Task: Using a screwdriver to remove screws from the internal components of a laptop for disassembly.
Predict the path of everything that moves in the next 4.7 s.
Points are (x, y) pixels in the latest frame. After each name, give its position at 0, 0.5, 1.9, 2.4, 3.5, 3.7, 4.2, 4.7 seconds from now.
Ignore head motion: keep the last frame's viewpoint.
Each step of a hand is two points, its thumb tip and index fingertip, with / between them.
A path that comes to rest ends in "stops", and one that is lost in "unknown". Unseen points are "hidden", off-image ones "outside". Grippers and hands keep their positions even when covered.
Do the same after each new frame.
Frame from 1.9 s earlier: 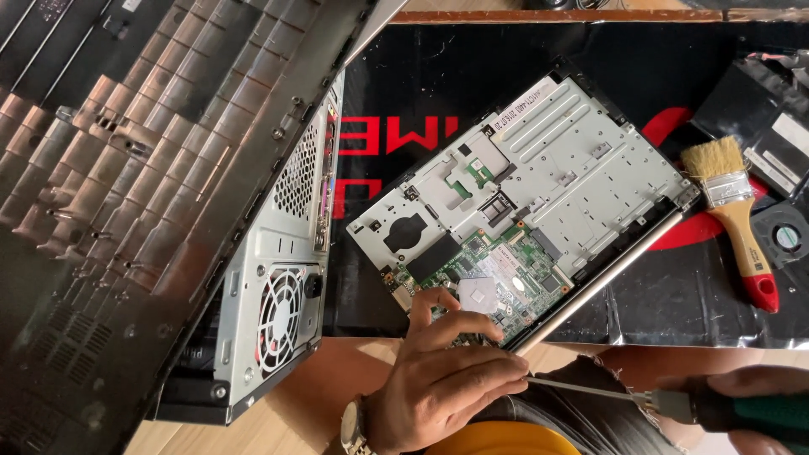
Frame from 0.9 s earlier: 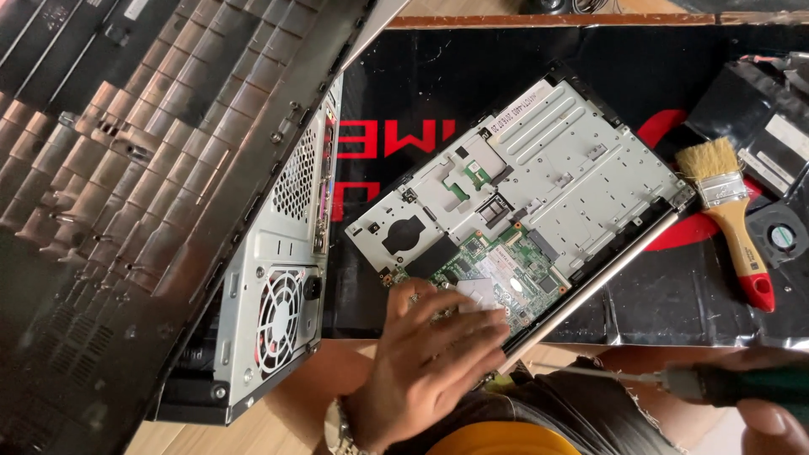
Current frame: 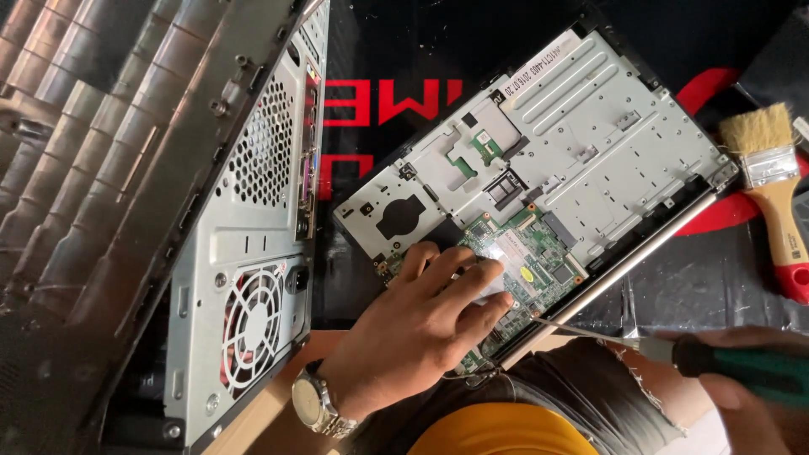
green-handled screwdriver: (689, 355) (672, 344) (658, 346) (586, 346) (599, 357) (593, 353) (598, 340) (590, 339)
left hand: (474, 320)/(504, 295) (478, 321)/(501, 294) (479, 321)/(498, 297) (475, 325)/(483, 308) (475, 326)/(489, 305) (477, 326)/(494, 303) (441, 334)/(465, 296) (446, 334)/(463, 299)
right hand: (701, 377)/(715, 339) (681, 373)/(706, 334) (676, 376)/(665, 325) (609, 385)/(631, 321) (623, 401)/(666, 338) (631, 396)/(669, 347) (617, 411)/(667, 306) (665, 393)/(703, 297)

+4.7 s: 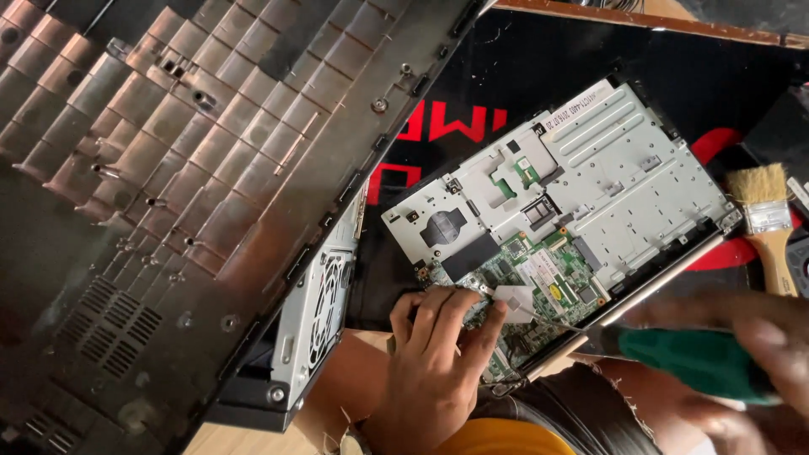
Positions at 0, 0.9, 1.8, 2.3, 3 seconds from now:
green-handled screwdriver: (626, 344) (625, 348) (629, 357) (642, 364) outside
left hand: (482, 338)/(506, 303) (477, 343)/(500, 306) (479, 344)/(505, 310) (488, 353)/(514, 320) (568, 368)/(585, 344)
right hand: (694, 395)/(734, 306) (650, 412)/(702, 322) (610, 397)/(668, 314) (617, 408)/(675, 325) outside

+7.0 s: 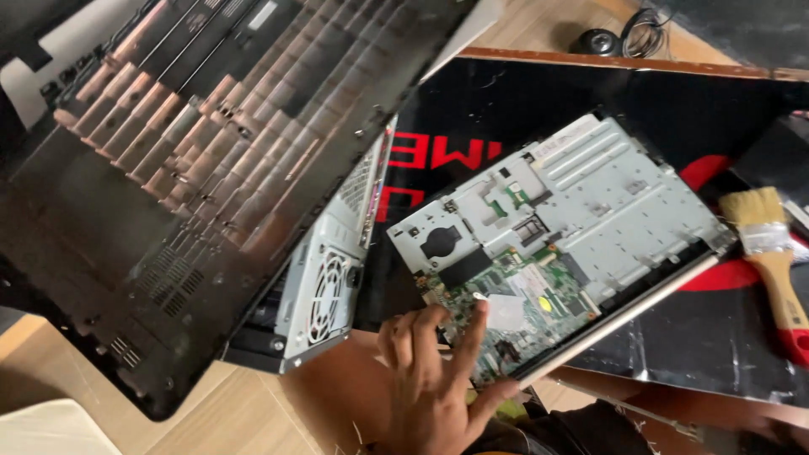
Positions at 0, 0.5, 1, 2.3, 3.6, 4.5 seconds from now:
green-handled screwdriver: hidden hidden (684, 347) (632, 322) (558, 295) (529, 272)
left hand: (518, 377)/(487, 304) (514, 358)/(489, 295) (529, 356)/(506, 297) (535, 359)/(509, 302) (527, 345)/(498, 289) (520, 343)/(493, 287)

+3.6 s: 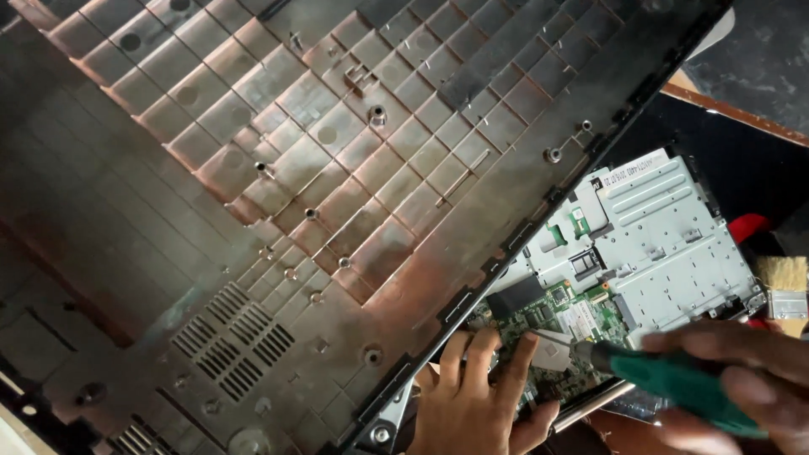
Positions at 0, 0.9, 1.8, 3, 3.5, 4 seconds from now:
green-handled screwdriver: (617, 361) (611, 341) (623, 362) (619, 347) (607, 329) (624, 350)
left hand: (553, 401)/(532, 336) (549, 400)/(530, 334) (547, 401)/(534, 334) (541, 398)/(525, 328) (525, 440)/(498, 357) (519, 448)/(475, 342)
right hand: (677, 413)/(717, 357) (662, 396)/(713, 321) (659, 419)/(703, 351) (611, 412)/(623, 329) (612, 374)/(643, 292) (620, 403)/(661, 306)

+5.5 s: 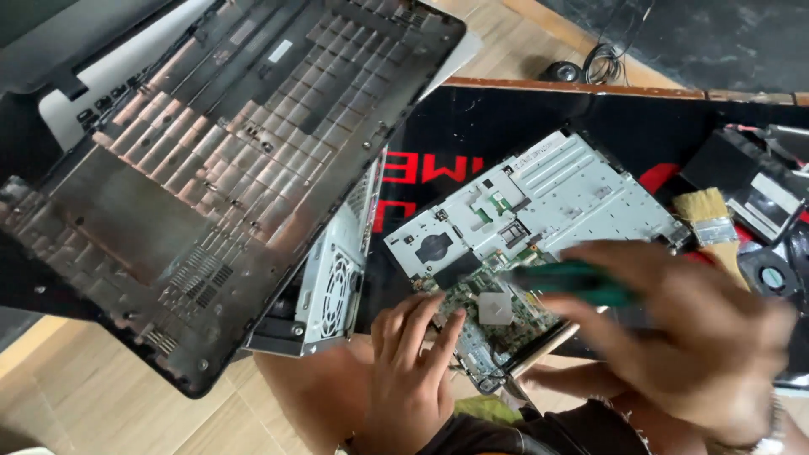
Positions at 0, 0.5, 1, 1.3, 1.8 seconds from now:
green-handled screwdriver: (546, 278) (721, 375) (754, 368) (730, 374) (774, 347)
left hand: (449, 349)/(466, 308) (490, 387)/(518, 307) (526, 396)/(543, 319) (513, 410)/(537, 333) (534, 378)/(574, 335)
right hand: (560, 303)/(599, 243) (778, 407)/(780, 389) (768, 407)/outside (724, 418)/(753, 414) (771, 369)/outside

